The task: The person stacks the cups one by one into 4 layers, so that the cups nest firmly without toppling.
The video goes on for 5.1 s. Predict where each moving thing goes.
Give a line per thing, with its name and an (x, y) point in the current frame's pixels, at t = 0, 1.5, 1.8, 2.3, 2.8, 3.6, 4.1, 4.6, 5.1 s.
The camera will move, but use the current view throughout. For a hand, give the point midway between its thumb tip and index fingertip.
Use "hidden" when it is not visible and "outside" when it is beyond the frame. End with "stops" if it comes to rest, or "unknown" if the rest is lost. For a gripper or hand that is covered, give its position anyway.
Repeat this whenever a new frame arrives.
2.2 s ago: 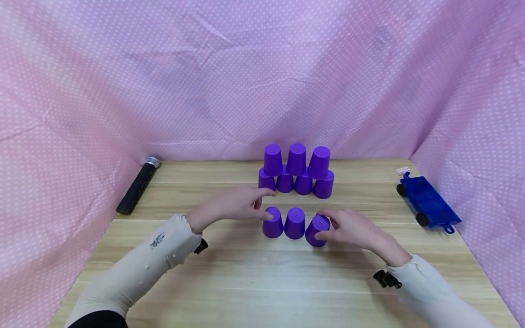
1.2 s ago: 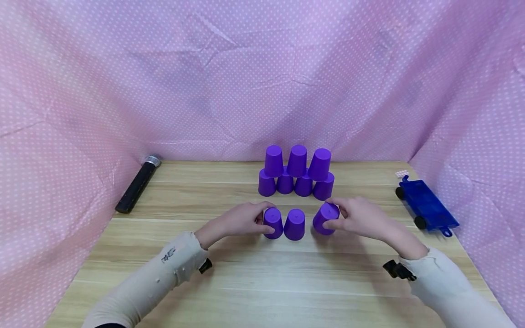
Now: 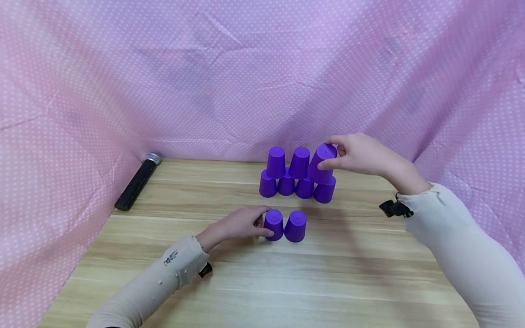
purple plastic cup: (322, 163) (315, 140) stops
purple plastic cup: (274, 225) (273, 224) (273, 224) (273, 224) (268, 219) (272, 159) (285, 143) (288, 140) (291, 138)
left hand: (273, 226) (274, 226) (274, 226) (274, 226) (269, 219) (270, 161) (285, 144) (289, 140) (292, 138)
right hand: (320, 157) (311, 133) (312, 133) (314, 131) (325, 122) (301, 207) (293, 222) stops

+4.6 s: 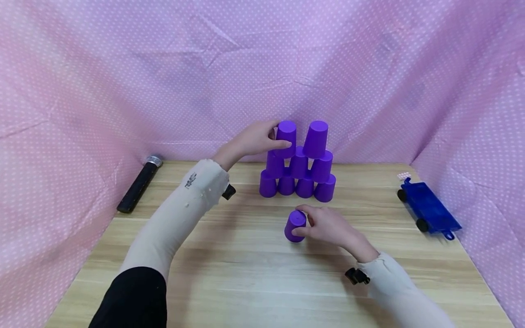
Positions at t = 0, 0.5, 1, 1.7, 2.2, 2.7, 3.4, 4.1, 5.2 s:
purple plastic cup: (295, 226) (295, 226) (295, 226) (296, 226) (307, 211) (328, 158) (319, 108) (308, 104) (306, 107)
left hand: (287, 139) (290, 138) (292, 135) (289, 132) (250, 158) (256, 185) (263, 189) stops
right hand: (292, 225) (290, 225) (291, 226) (291, 227) (303, 210) (328, 151) (316, 98) (304, 91) (303, 94)

